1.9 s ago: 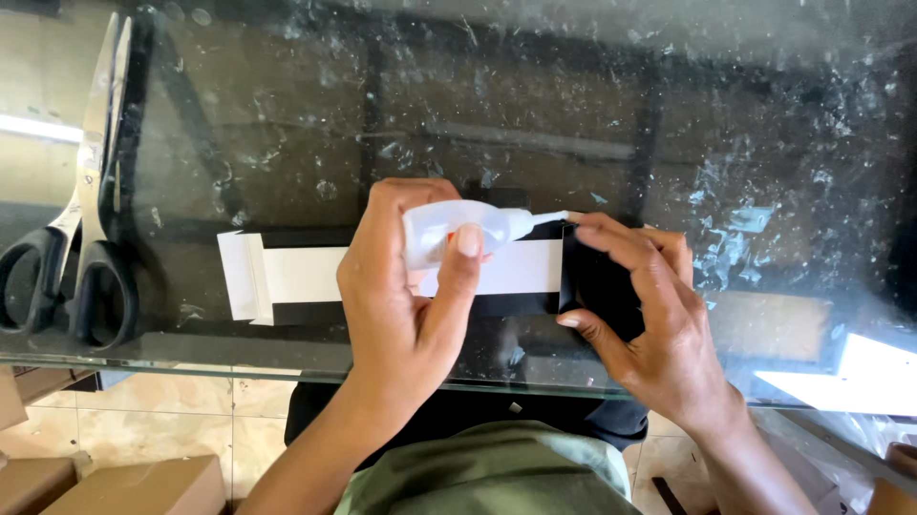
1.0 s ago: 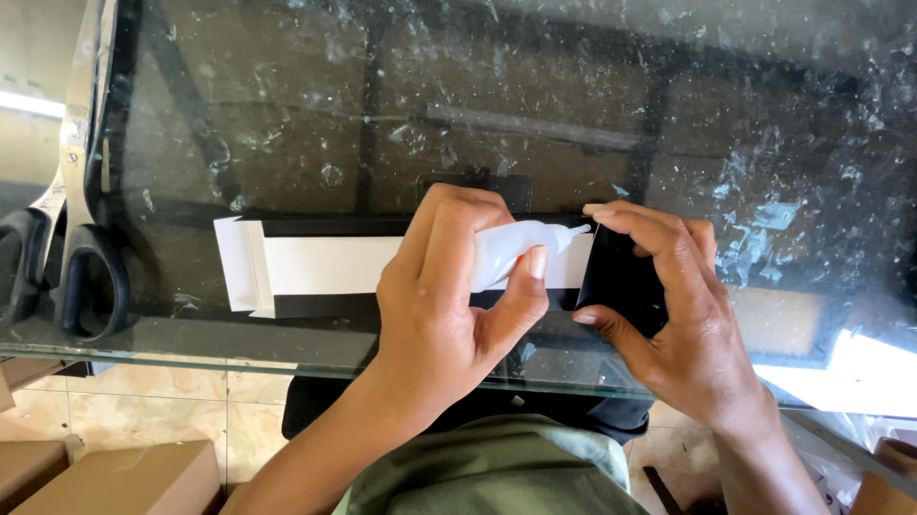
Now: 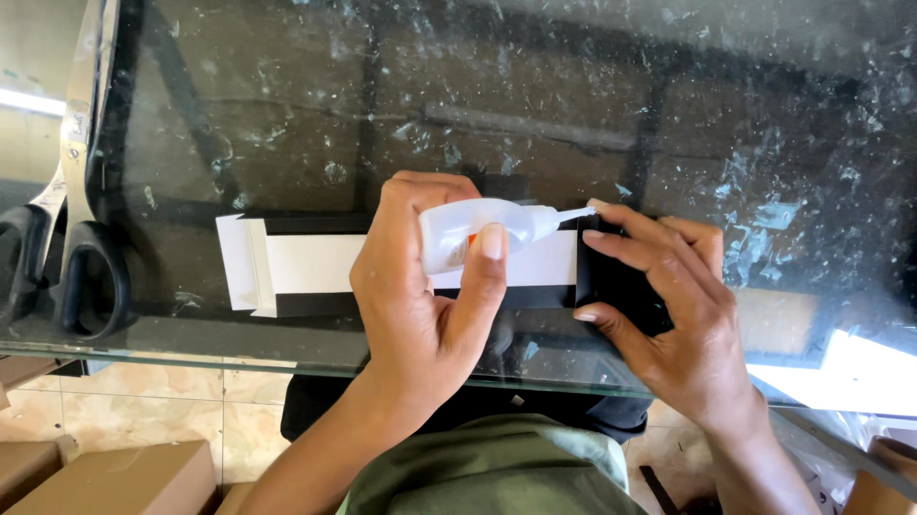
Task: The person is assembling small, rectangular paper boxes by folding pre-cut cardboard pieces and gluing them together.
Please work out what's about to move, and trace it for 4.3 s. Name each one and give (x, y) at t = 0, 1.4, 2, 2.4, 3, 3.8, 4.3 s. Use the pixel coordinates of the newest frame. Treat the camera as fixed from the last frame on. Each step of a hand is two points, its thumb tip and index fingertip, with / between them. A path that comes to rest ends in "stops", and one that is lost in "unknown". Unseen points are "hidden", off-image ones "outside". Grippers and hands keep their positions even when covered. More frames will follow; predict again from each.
white glue bottle: (484, 232) (505, 308) (510, 309) (479, 295) (457, 280) (310, 69) (330, 62)
left hand: (492, 232)/(471, 216) (527, 306)/(501, 291) (530, 309)/(505, 291) (495, 299)/(471, 273) (453, 299)/(443, 260) (340, 99)/(287, 39) (346, 124)/outside
right hand: (575, 312)/(597, 238) (602, 299)/(599, 292) (599, 301)/(598, 293) (593, 284)/(602, 243) (587, 285)/(590, 229) (584, 300)/(588, 237) (567, 327)/(589, 232)

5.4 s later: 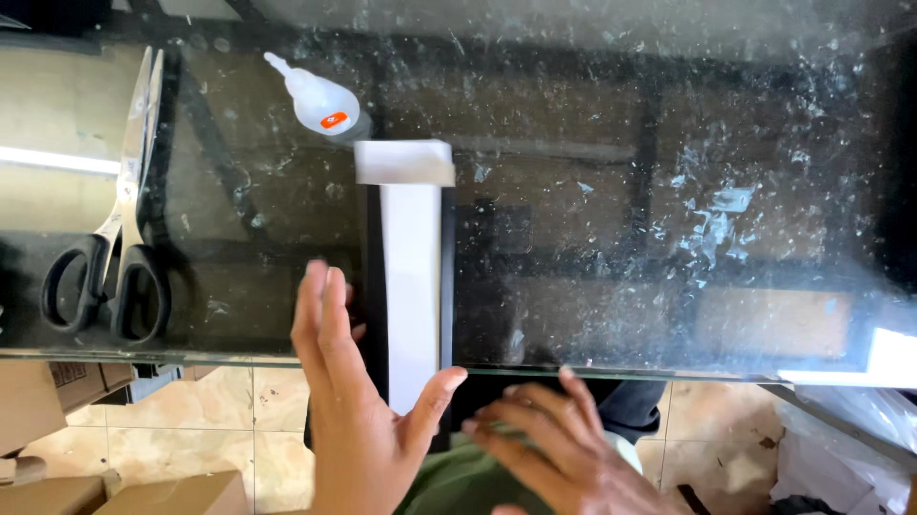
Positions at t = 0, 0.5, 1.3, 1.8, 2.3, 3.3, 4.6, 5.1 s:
white glue bottle: (319, 100) (319, 100) (319, 100) (319, 100) (319, 100) (319, 100) (426, 240) (487, 266)
black cardboard insert with square holes and white interior: (410, 293) (412, 338) (438, 306) (425, 298) (423, 289) (419, 289) (418, 281) (410, 285)
left hand: (455, 373)/(333, 278) (517, 366)/(509, 242) (543, 330)/(571, 249) (552, 320)/(558, 213) (552, 328)/(565, 207) (297, 144)/(207, 64) (423, 231)/(410, 225) (511, 256)/(484, 234)
right hand: outside/(469, 430) (582, 336)/(603, 258) (581, 298)/(593, 246) (569, 316)/(571, 256) (564, 311)/(558, 263) (550, 306)/(552, 253) (543, 302)/(549, 218) (546, 302)/(558, 223)

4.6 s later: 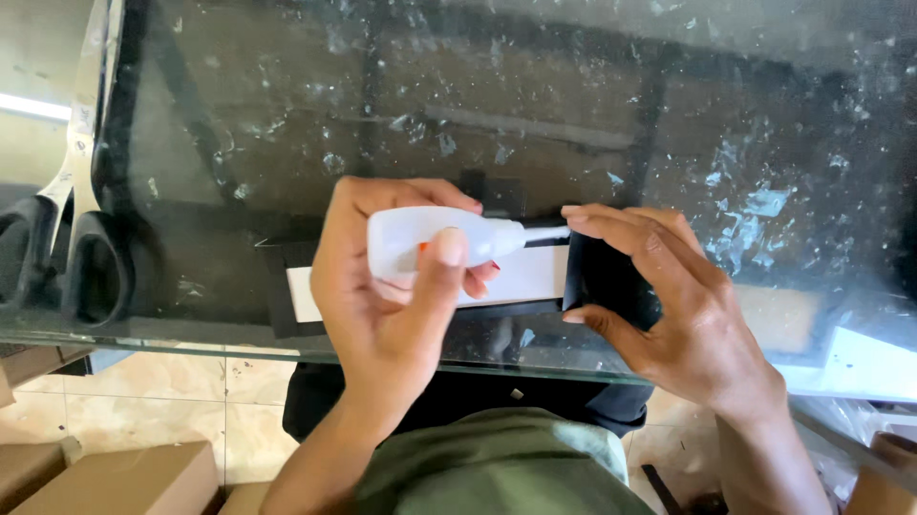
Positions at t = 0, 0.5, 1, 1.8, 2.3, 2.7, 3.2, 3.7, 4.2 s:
white glue bottle: (447, 240) (511, 271) (504, 276) (495, 276) (475, 278) (467, 305) (492, 315) (508, 322) (511, 324)
left hand: (456, 237)/(432, 223) (548, 267)/(517, 239) (542, 274)/(505, 248) (529, 278)/(498, 244) (498, 288)/(463, 248) (484, 316)/(456, 280) (522, 316)/(497, 286) (546, 321)/(525, 289) (550, 323)/(525, 291)
right hand: (563, 309)/(581, 220) (565, 310)/(588, 225) (566, 308)/(587, 225) (565, 315)/(598, 214) (565, 313)/(579, 242) (576, 314)/(578, 242) (564, 312)/(585, 257) (587, 305)/(584, 260) (591, 301)/(583, 259)

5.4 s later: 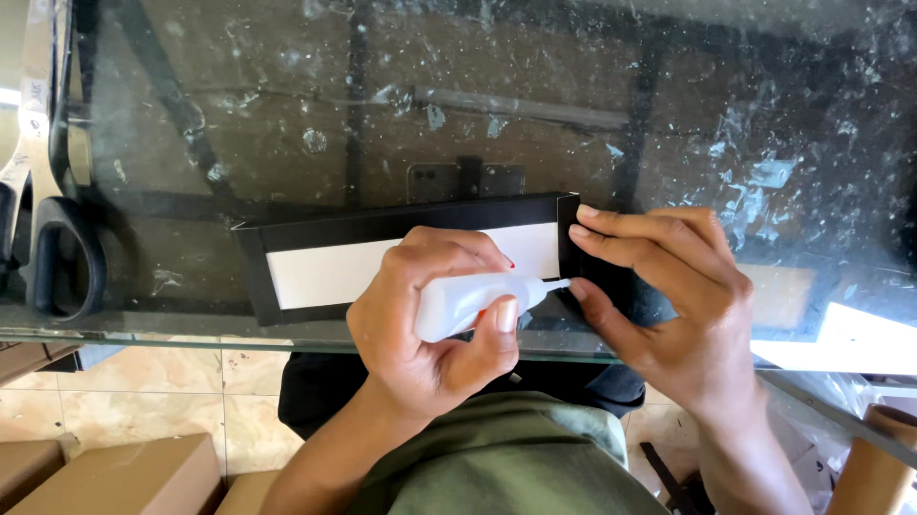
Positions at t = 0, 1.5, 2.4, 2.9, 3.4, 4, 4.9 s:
white glue bottle: (479, 300) (471, 275) (175, 215) (244, 221) (396, 233) (476, 255) (735, 281)
black cardboard insert with square holes and white interior: (410, 260) (410, 270) (439, 34) stops
black open box tray: hidden hidden hidden hidden outside (581, 298) (553, 272)
left hand: (510, 301)/(478, 266) (469, 320)/(417, 274) (129, 254)/(174, 201) (210, 232)/(237, 203) (355, 245)/(395, 210) (477, 277)/(453, 234) (741, 317)/(758, 285)
right hand: (571, 274)/(579, 235) (578, 304)/(598, 227) outside unknown

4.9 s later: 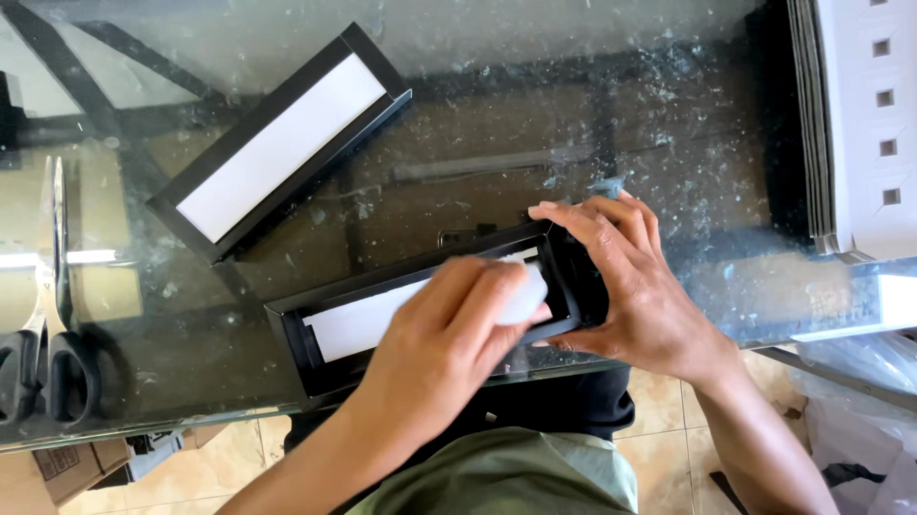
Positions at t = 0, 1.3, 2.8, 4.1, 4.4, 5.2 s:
white glue bottle: (519, 290) (385, 348) (316, 361) (451, 113) stops
black cardboard insert with square holes and white interior: (281, 146) (281, 146) (281, 146) (281, 146) (281, 146) (383, 240)
black open box tray: (423, 312) (428, 308) (440, 309) (424, 309) (424, 310) (518, 333)
left hand: (540, 318)/(527, 290) (391, 368)/(366, 367) (227, 364)/(250, 384) (412, 123)/(397, 73) (240, 127)/(208, 69) (337, 392)/(257, 231)
right hand: (535, 339)/(546, 212) (544, 343)/(534, 215) (549, 341)/(518, 225) (525, 348)/(525, 211) (524, 350)/(525, 215) (551, 357)/(555, 254)

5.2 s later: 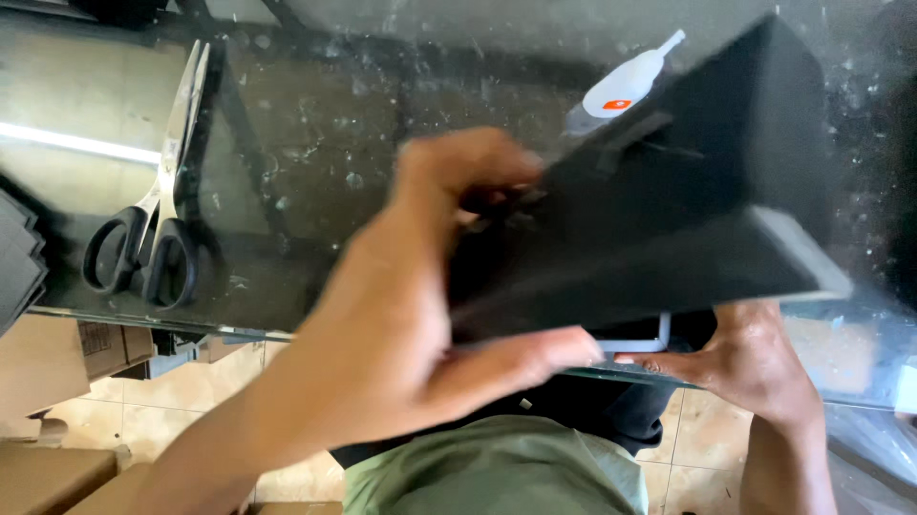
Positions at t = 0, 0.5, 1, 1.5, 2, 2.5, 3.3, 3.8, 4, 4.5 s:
black cardboard insert with square holes and white interior: (645, 207) (624, 319) (528, 299) (520, 262) (515, 251) (520, 244) (521, 246) (516, 250) stops
black open box tray: (609, 335) (508, 295) (518, 296) (513, 257) (508, 245) stops
left hand: (570, 348)/(528, 165) (671, 390)/(653, 243) (581, 347)/(569, 242) (527, 371)/(552, 288) (500, 405)/(497, 335) (477, 373)/(478, 322) (468, 391)/(474, 384) (465, 396)/(477, 378) (465, 403)/(477, 386) (451, 360)/(461, 336)
right hand: (638, 366)/(672, 266) (651, 326)/(658, 242) (614, 363)/(659, 238) (565, 416)/(632, 318) (566, 394)/(569, 344) (553, 384)/(558, 349) (551, 382)/(550, 369) (537, 395)/(542, 378) (531, 384)/(549, 390) (565, 407)/(563, 351)

